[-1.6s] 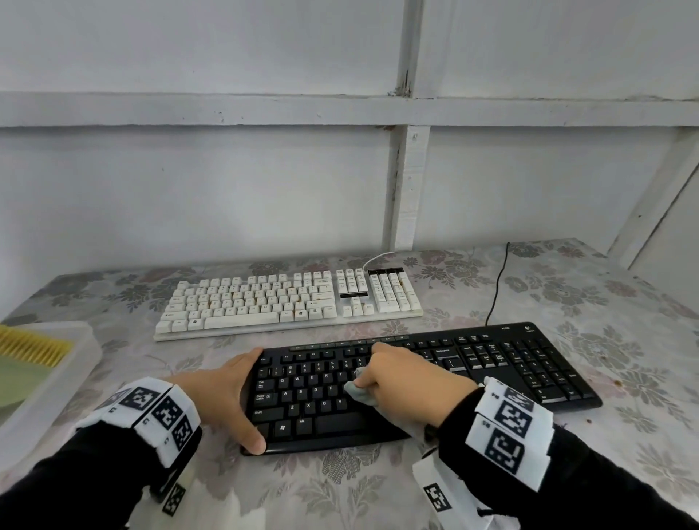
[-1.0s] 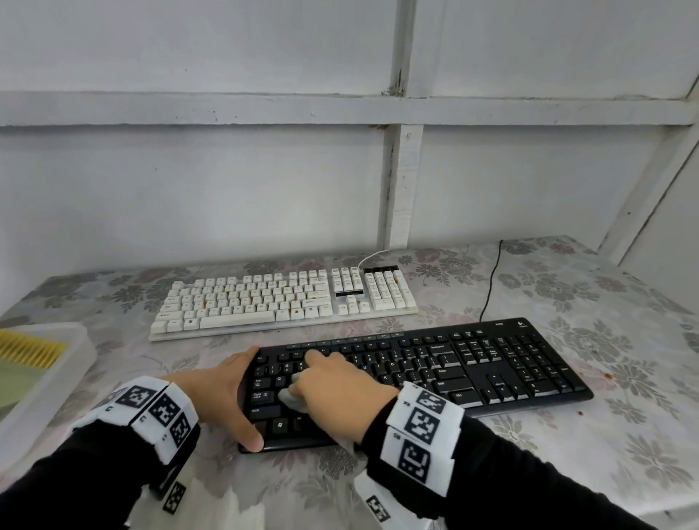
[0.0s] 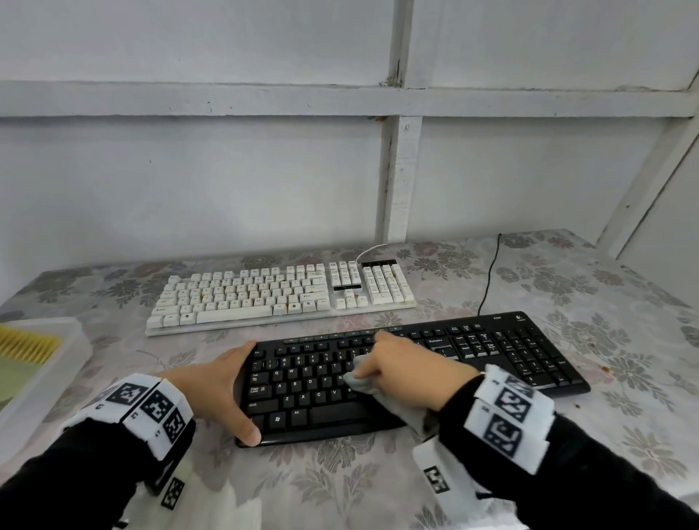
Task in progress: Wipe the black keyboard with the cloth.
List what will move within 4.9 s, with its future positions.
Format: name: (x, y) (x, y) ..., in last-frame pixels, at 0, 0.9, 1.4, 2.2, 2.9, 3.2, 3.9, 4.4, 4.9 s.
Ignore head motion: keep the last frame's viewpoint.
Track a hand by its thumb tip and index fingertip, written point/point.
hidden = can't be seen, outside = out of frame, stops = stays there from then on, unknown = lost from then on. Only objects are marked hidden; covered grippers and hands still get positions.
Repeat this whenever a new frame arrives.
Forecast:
grey cloth: (382, 398) (437, 389) (405, 399) (440, 396) (534, 379) (517, 375) (567, 368) (570, 370) (572, 371)
right hand: (371, 375)/(385, 381) (428, 370)/(436, 364) (391, 373)/(381, 378) (423, 369)/(394, 369) (526, 359)/(512, 362) (522, 364)/(524, 373) (562, 353)/(542, 356) (556, 351)/(540, 351) (563, 353)/(542, 352)

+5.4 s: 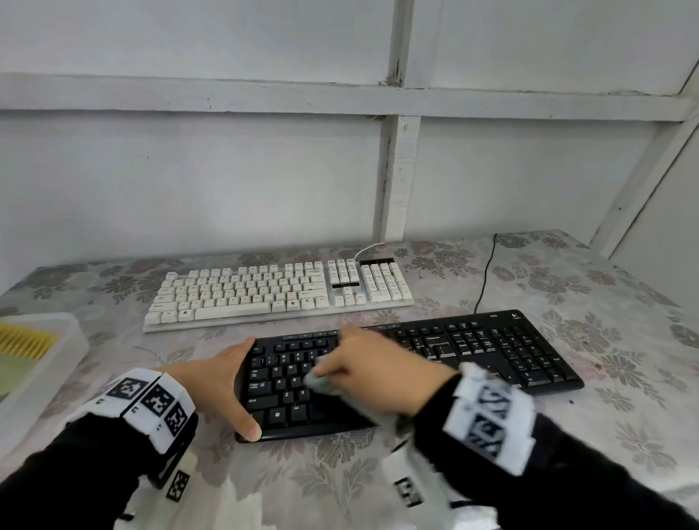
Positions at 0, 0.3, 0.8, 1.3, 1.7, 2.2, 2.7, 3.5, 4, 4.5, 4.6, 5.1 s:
grey cloth: (339, 396) (258, 406) (366, 395) (292, 400) (335, 400) (353, 396) (354, 398) (366, 392) (462, 395) (347, 403) (370, 399) (504, 385)
right hand: (313, 383)/(333, 404) (263, 401)/(264, 395) (366, 383)/(374, 381) (292, 395)/(306, 397) (301, 380)/(310, 388) (342, 385)/(363, 399) (365, 388)/(355, 414) (364, 378)/(364, 390) (459, 372)/(440, 372) (359, 386)/(364, 409) (376, 386)/(375, 407) (499, 359)/(479, 364)

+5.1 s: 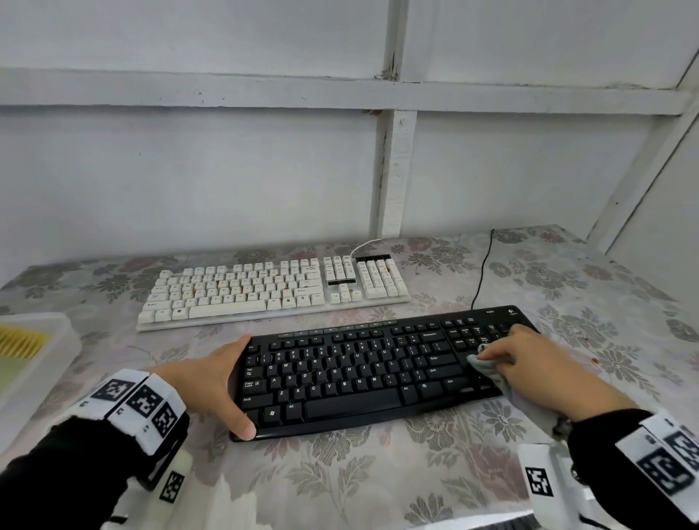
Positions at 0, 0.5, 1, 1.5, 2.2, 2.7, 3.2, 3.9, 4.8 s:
grey cloth: (500, 381) (558, 382) (494, 392) (566, 375) (560, 373) (246, 420) (352, 403) (258, 421) (256, 426)
left hand: (257, 439)/(253, 333) (258, 439)/(252, 334) (258, 440)/(254, 333) (258, 440)/(254, 333) (258, 437)/(255, 333) (244, 443)/(252, 332) stops
right hand: (495, 355)/(475, 360) (539, 368)/(529, 363) (468, 369)/(452, 358) (559, 359)/(552, 363) (542, 350)/(535, 353) (242, 407)/(245, 406) (350, 389)/(363, 394) (259, 403)/(263, 396) (253, 405)/(250, 404)

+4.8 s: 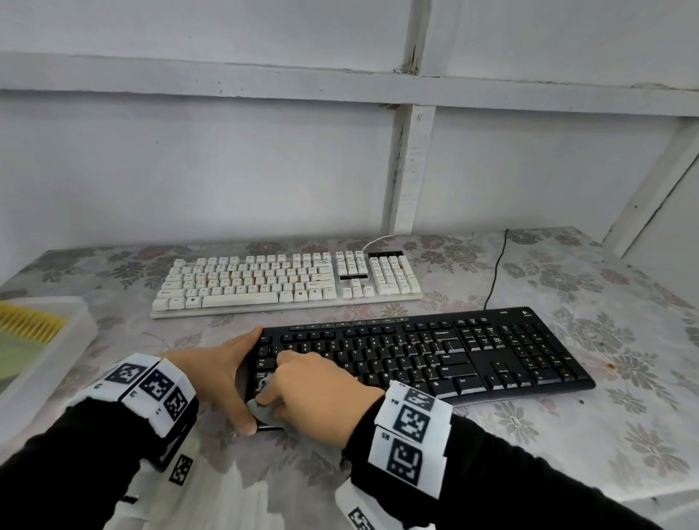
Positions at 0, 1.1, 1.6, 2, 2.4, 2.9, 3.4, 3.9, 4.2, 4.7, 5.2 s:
grey cloth: (269, 416) (493, 388) (452, 403) (534, 393) (463, 397) (560, 397) (584, 392) (610, 379) (551, 334) (572, 346) (594, 377)
right hand: (267, 396)/(263, 394) (486, 376)/(485, 379) (441, 386)/(444, 396) (507, 370)/(513, 376) (460, 393)/(440, 390) (541, 384)/(518, 377) (568, 373)/(549, 375) (612, 379)/(587, 377) (544, 314)/(528, 307) (566, 351)/(580, 360) (609, 383)/(620, 384)

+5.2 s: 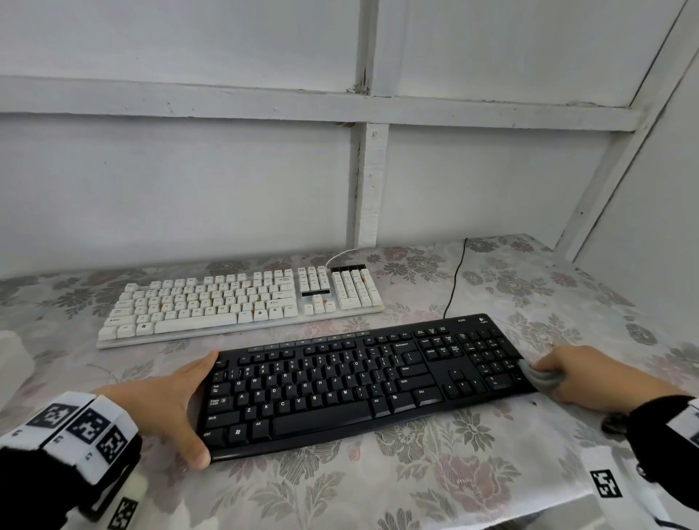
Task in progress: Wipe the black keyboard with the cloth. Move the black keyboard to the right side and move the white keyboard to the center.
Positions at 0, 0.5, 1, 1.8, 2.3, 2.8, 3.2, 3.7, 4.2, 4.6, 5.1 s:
grey cloth: (544, 378) (256, 456) (368, 427) (567, 378) (583, 391) (237, 378) (185, 413) (212, 436) (356, 333) (466, 307) (470, 303)
left hand: (211, 467)/(220, 349) (209, 468)/(223, 348) (208, 471)/(222, 350) (210, 473)/(223, 351) (214, 471)/(220, 352) (193, 483)/(189, 350) (203, 469)/(174, 376) (147, 456)/(176, 377) (217, 448)/(216, 359) (221, 439)/(209, 356) (192, 399)/(184, 414)
right hand: (557, 383)/(566, 384) (275, 449)/(245, 464) (363, 451)/(350, 448) (575, 387)/(570, 400) (581, 380)/(564, 389) (220, 354)/(196, 366) (176, 409)/(185, 400) (186, 411)/(159, 430) (338, 320)/(332, 329) (452, 299)/(464, 309) (449, 282)/(442, 282)

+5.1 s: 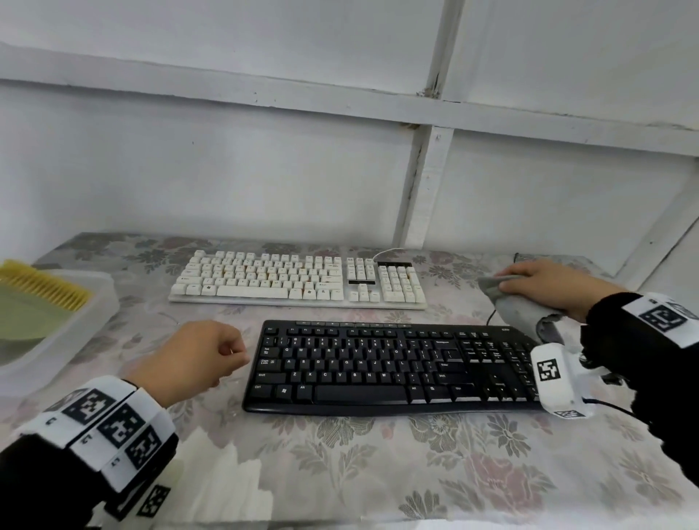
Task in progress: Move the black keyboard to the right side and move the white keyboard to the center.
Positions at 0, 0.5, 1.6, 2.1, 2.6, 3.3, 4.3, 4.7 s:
grey cloth: (520, 310) (312, 305) (10, 321) (31, 344) (37, 352) (37, 352) hidden hidden
black keyboard: (421, 368) (421, 368) (421, 368) (421, 368) (421, 368) (421, 368) (399, 367) (398, 368)
green dustpan with yellow brush: (33, 304) (33, 304) (7, 290) outside (35, 298) (26, 312) (100, 293) (100, 293)
left hand: (248, 354)/(241, 365) (157, 317)/(152, 319) outside outside outside/(1, 263) (38, 293)/(53, 252) (308, 404)/(291, 344) (285, 421)/(288, 339)
right hand: (500, 287)/(492, 286) (299, 274)/(305, 272) (26, 303)/(21, 308) (38, 320)/(55, 318) (38, 315)/(73, 312) (36, 339)/(95, 306) (520, 382)/(531, 354) (539, 407)/(533, 370)

